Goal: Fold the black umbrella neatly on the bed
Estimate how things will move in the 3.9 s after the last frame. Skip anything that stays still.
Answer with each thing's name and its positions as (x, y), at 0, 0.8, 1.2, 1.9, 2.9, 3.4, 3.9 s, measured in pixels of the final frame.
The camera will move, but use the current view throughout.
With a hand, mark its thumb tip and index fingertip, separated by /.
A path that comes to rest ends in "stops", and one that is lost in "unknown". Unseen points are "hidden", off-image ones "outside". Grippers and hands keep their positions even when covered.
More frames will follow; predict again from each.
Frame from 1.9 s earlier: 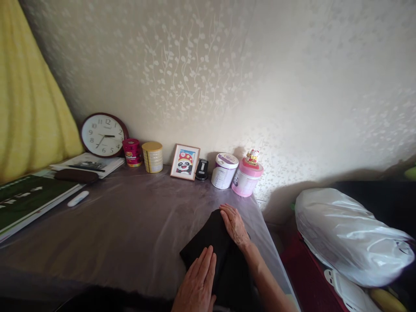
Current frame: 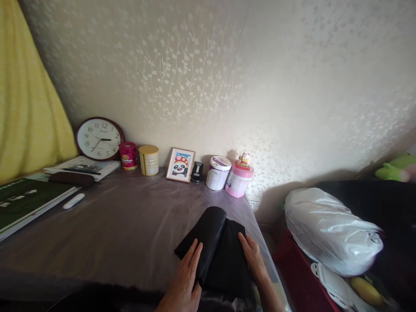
black umbrella: (218, 251) (210, 250) (207, 249) (207, 245) (208, 246) (209, 248) (211, 247)
left hand: (190, 284)/(202, 244) (193, 282)/(200, 245) (186, 271)/(195, 254) (186, 271)/(204, 248) (184, 283)/(197, 243) (185, 277)/(194, 240) (186, 285)/(199, 244)
right hand: (240, 232)/(240, 243) (212, 211)/(211, 209) (204, 214)/(202, 214) (204, 221)/(198, 219) (219, 246)/(218, 234) (240, 237)/(237, 236) (232, 229)/(231, 238)

